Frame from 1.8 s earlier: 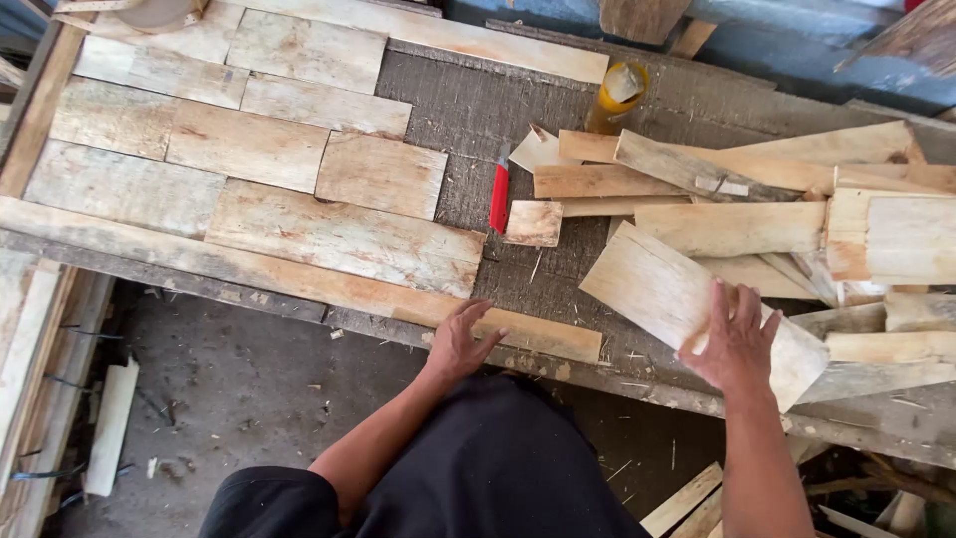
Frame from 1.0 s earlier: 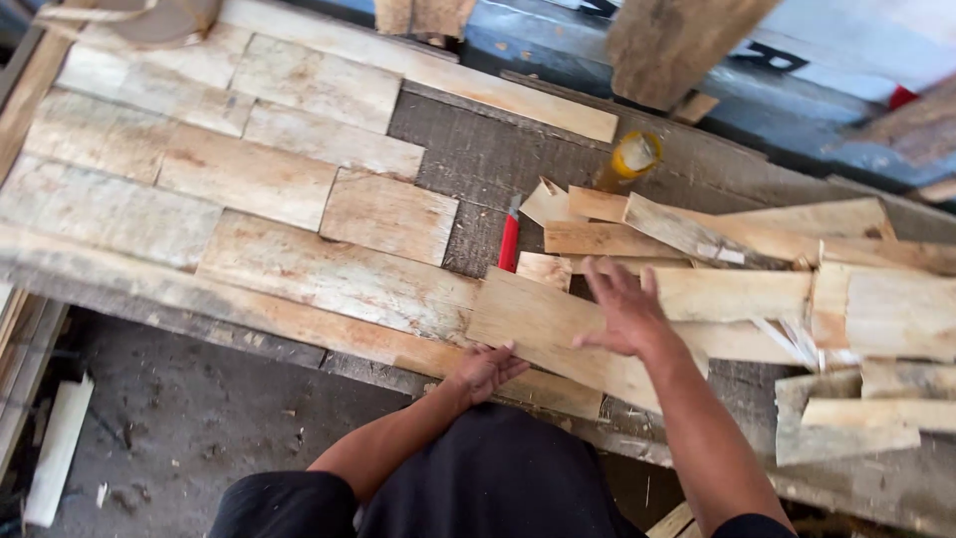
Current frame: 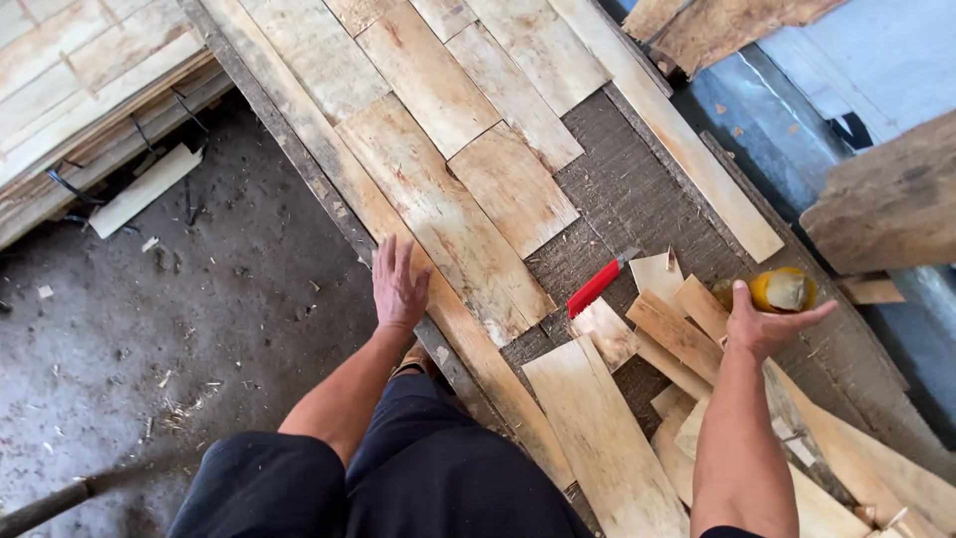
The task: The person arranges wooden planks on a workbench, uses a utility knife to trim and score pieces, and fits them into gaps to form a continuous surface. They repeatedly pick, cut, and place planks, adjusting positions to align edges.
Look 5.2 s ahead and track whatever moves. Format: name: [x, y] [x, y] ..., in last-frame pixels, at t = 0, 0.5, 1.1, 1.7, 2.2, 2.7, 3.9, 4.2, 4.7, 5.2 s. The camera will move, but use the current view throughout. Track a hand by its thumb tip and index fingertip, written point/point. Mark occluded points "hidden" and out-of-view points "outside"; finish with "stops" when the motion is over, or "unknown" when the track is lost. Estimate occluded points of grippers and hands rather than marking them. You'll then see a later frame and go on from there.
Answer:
yellow bottle: [769, 293] [765, 251] [504, 86] [443, 45] stops
long golden veneer strip: [830, 496] [830, 496] [830, 496] [830, 496] [830, 496] [830, 496] [830, 496] [830, 496] [836, 537] [834, 523]
grey stained veneer piece: [792, 426] [792, 426] [792, 426] [792, 426] [792, 426] [792, 426] [748, 441] [723, 476] [675, 457] [675, 457]
left hand: [423, 264]/[406, 241] [437, 255]/[411, 224] [438, 252]/[416, 225] [433, 248]/[412, 220] [438, 248]/[417, 222] [433, 254]/[411, 218] [523, 306]/[526, 270] [617, 344]/[629, 311] [658, 337]/[672, 302] [697, 302]/[711, 290]
right hand: [740, 285]/[840, 302] [735, 250]/[831, 246] [476, 99]/[541, 43] [414, 60]/outside [419, 63]/outside [490, 166]/[528, 120] [694, 397]/[737, 392] [652, 438]/[692, 418] [761, 426]/[787, 394] [766, 419]/[766, 407]

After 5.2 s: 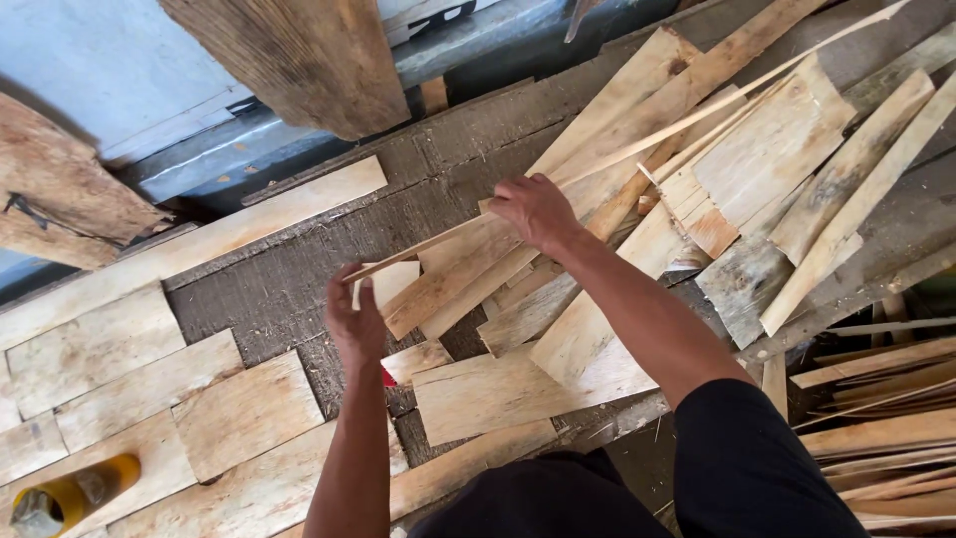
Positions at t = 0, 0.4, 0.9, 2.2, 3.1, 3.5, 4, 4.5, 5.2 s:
long golden veneer strip: [627, 152] [584, 152] [523, 143] [518, 208] [520, 90] [559, 33] [575, 40] [567, 44] [554, 58]
left hand: [369, 280]/[358, 265] [311, 276]/[321, 285] [213, 279]/[221, 284] [286, 335]/[291, 316] [306, 213]/[310, 199] [379, 144]/[377, 132] [345, 191]/[338, 168] [362, 191]/[335, 171] [361, 189]/[332, 166]
right hand: [509, 213]/[497, 211] [495, 271]/[481, 263] [513, 222]/[533, 185] [559, 204]/[572, 192] [518, 126]/[531, 114] [499, 98]/[514, 89] [525, 85]/[528, 80] stops

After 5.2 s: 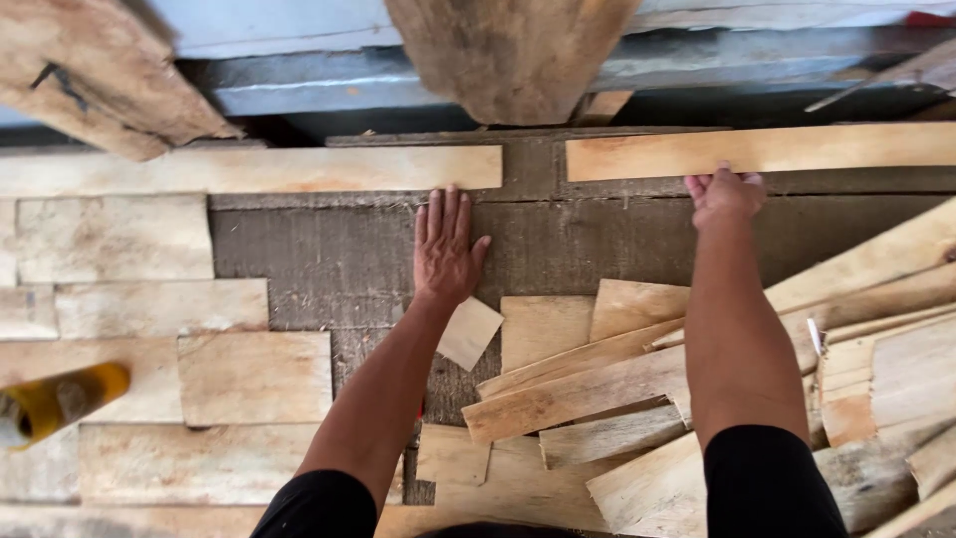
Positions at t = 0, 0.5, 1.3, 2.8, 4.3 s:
long golden veneer strip: [792, 148] [717, 153] [869, 131] [849, 190] [828, 149]
right hand: [722, 161]/[729, 155] [726, 163]/[729, 161] [722, 147]/[719, 150] [699, 188]/[707, 173] [690, 176]/[683, 177]

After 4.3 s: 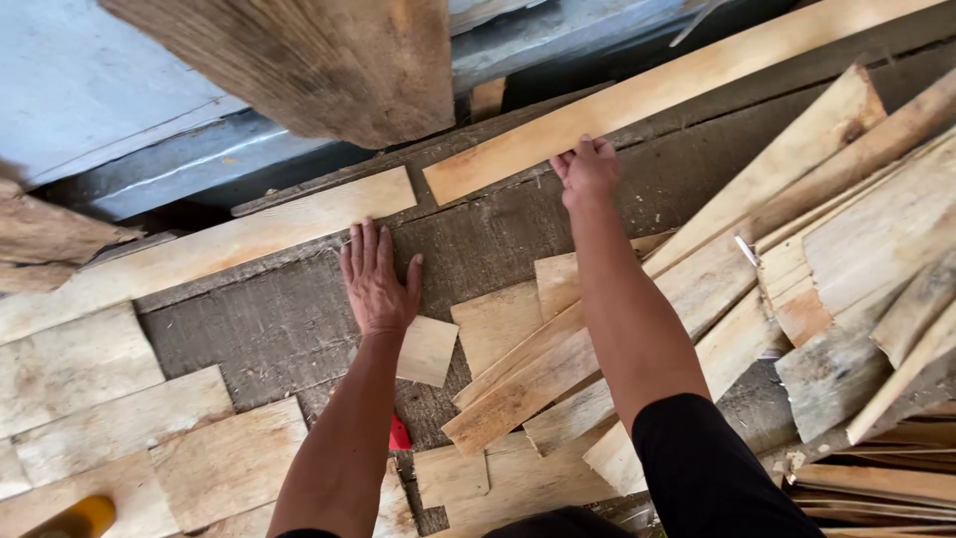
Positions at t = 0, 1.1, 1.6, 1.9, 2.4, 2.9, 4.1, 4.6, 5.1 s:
red utility knife: [399, 432] [399, 432] [399, 432] [399, 432] [399, 432] [399, 432] [361, 438] [372, 409] [296, 284]
long golden veneer strip: [687, 78] [701, 74] [710, 73] [693, 86] [654, 94] stops
left hand: [415, 254]/[381, 224] [416, 251]/[381, 223] [424, 253]/[388, 225] [426, 254]/[389, 224] [428, 256]/[387, 223] [394, 280]/[359, 241] [342, 307]/[291, 269] [297, 286]/[286, 255] [279, 275]/[277, 253]
right hand: [586, 134]/[581, 137] [606, 120]/[600, 127] [626, 112]/[624, 117] [644, 118]/[638, 118] [660, 123]/[659, 133] [453, 481]/[449, 463] [393, 473]/[391, 438] [395, 430]/[390, 392] [319, 307]/[301, 266]

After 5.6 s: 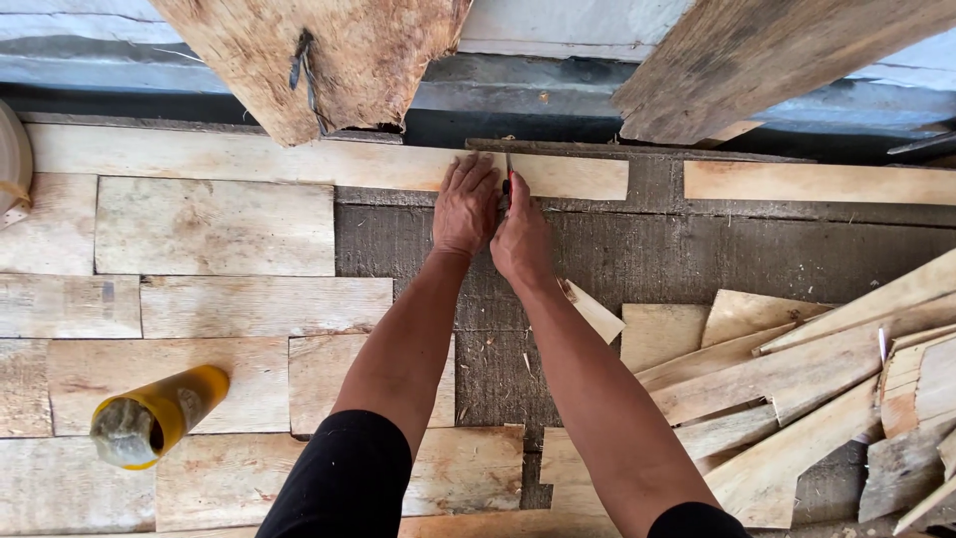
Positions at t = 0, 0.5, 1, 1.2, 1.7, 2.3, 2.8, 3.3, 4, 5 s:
red utility knife: [508, 190] [505, 187] [503, 186] [506, 187] [504, 211] [507, 191] [503, 188] [506, 195] [512, 239] [502, 188]
right hand: [508, 214]/[515, 170] [508, 219]/[517, 173] [507, 218]/[515, 171] [510, 225]/[515, 178] [511, 242]/[514, 198] [512, 214]/[520, 166] [509, 207]/[513, 164] [514, 228]/[514, 192] [518, 259]/[513, 221] [510, 213]/[514, 169]

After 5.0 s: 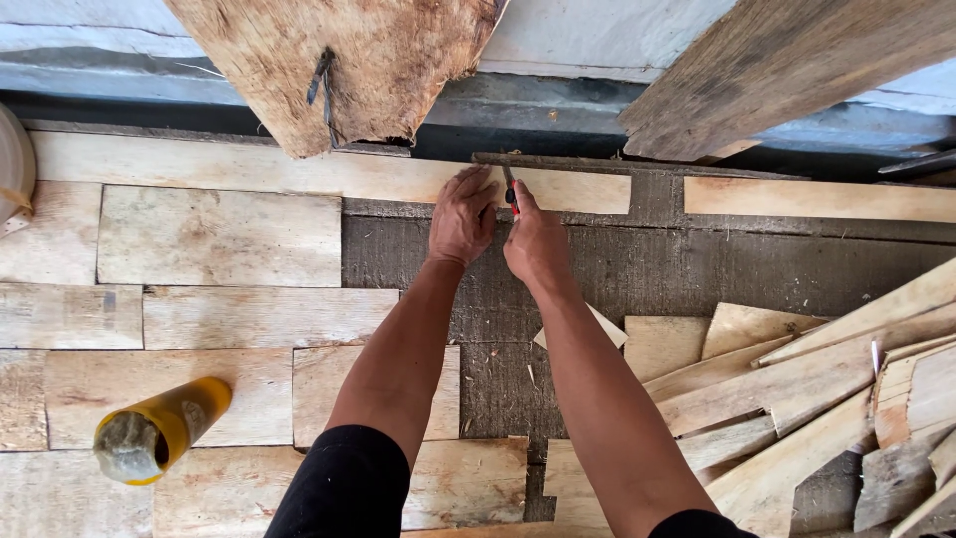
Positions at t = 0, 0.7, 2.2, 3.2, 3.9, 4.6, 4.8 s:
red utility knife: [511, 197] [512, 188] [525, 354] stops
long brown-streaked veneer strip: [834, 368] [834, 368] [834, 368] [834, 368] [834, 368] [825, 462] [832, 470]
short pale veneer offcut: hidden hidden [562, 190] [614, 442] [777, 453] [796, 400] [796, 400]
left hand: [491, 204]/[495, 182] [492, 202]/[495, 183] [495, 200]/[499, 179] [486, 206]/[511, 181] [577, 458]/[573, 438] [576, 465]/[571, 453] [581, 485]/[572, 462]
right hand: [520, 222]/[523, 179] [522, 218]/[525, 174] [619, 203]/[644, 179] [701, 471]/[692, 457] [762, 512]/[773, 495] [840, 529]/outside [841, 526]/outside

